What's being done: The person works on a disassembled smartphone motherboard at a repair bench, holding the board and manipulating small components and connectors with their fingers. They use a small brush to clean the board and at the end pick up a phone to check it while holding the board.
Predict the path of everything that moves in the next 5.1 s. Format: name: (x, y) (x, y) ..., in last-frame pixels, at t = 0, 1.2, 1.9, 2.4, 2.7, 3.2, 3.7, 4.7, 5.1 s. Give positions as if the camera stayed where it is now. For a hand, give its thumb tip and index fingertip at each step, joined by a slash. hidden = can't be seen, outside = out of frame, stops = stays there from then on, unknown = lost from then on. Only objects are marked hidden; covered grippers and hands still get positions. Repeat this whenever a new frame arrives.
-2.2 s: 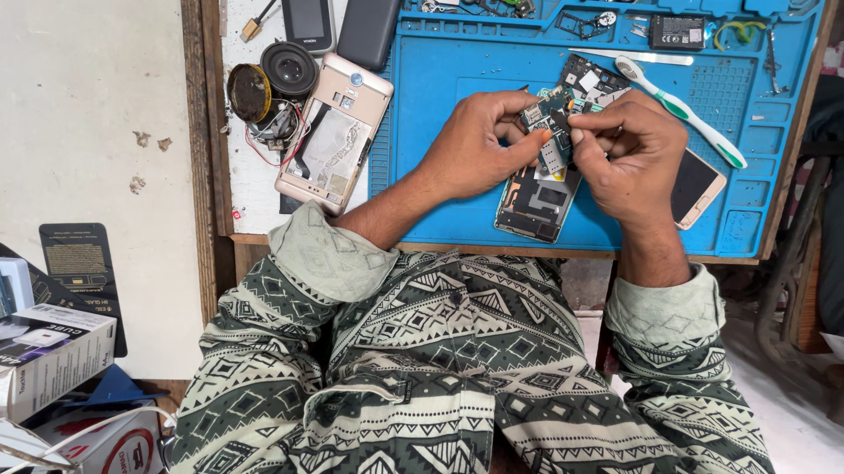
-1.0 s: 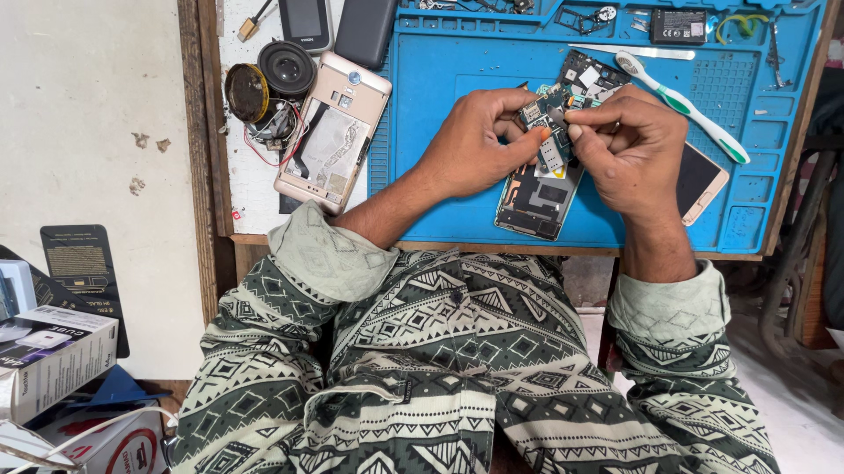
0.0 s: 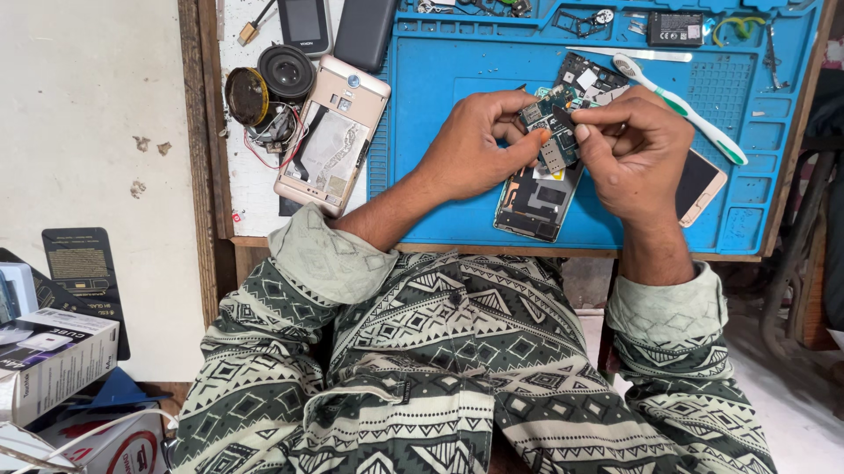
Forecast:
left hand: (547, 137)/(551, 118) (545, 137)/(550, 110) (544, 137)/(551, 110) (543, 137)/(550, 108) (547, 136)/(552, 115) (545, 135)/(557, 113) (548, 143)/(571, 99) stops
right hand: (579, 123)/(582, 114) (578, 127)/(576, 117) (575, 129)/(572, 120) (571, 130)/(570, 119) (601, 112)/(602, 110) (624, 106)/(619, 104) (580, 151)/(595, 98) stops

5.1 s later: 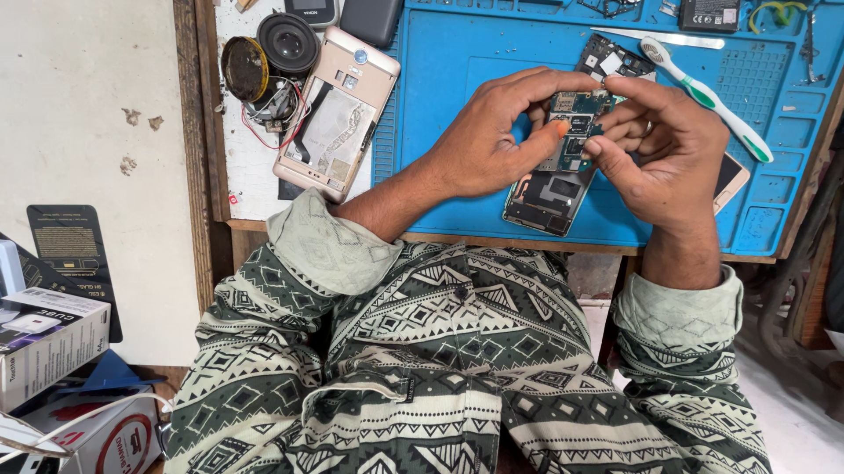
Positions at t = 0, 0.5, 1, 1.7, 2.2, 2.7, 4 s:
green smartphone motherboard: (574, 126) (574, 126) (574, 124) (556, 33) (570, 21) (557, 16) (550, 43)
left hand: (561, 128)/(596, 80) (559, 130)/(597, 79) (578, 134)/(595, 84) (557, 62)/(561, 52) (583, 40)/(587, 28) (571, 41)/outside (561, 80)/outside
right hand: (590, 140)/(614, 90) (590, 140)/(613, 90) (590, 135)/(617, 85) (602, 194)/(608, 184) (560, 190)/(566, 184) (570, 215)/(576, 198) (650, 405)/(647, 343)

